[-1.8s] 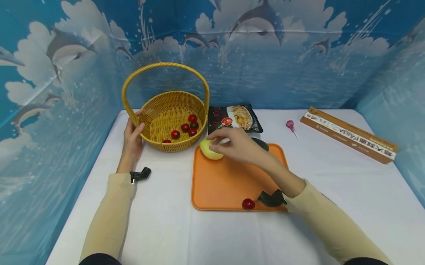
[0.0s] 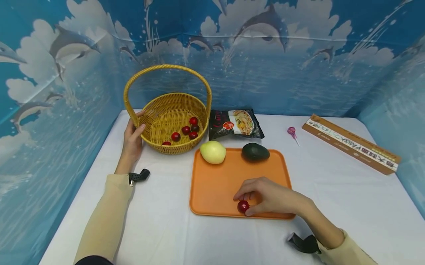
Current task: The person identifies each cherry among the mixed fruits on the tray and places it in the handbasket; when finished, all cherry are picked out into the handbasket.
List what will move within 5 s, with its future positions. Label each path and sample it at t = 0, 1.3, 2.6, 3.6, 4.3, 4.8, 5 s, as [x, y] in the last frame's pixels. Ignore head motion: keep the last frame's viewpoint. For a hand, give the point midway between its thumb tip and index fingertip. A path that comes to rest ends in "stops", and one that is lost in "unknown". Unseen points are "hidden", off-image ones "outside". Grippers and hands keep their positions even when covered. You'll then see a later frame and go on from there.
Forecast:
dark red cherry with stem: [243, 206] [218, 149] [185, 138] stops
right hand: [246, 208] [223, 150] [199, 133] [232, 155] [262, 171] [276, 187] [280, 190]

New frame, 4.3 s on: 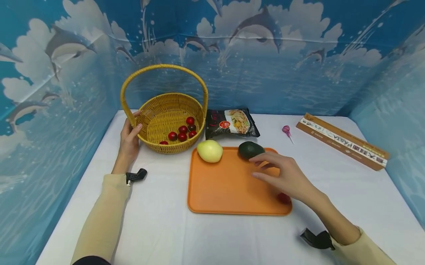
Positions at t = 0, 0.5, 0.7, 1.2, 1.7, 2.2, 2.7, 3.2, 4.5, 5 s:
bright red cherry: [284, 198] [284, 198] [284, 198] [284, 198] [283, 192] [282, 184] [278, 182] [257, 161] [185, 126] [165, 131]
right hand: [258, 169] [271, 184] [275, 187] [279, 194] [285, 194] [286, 188] [281, 186] [260, 164] [189, 125] [195, 127]

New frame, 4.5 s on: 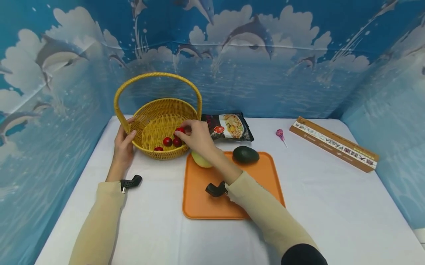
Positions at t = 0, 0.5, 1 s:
bright red cherry: [180, 131] [159, 137] [159, 137]
right hand: [184, 130] [189, 133] [211, 143]

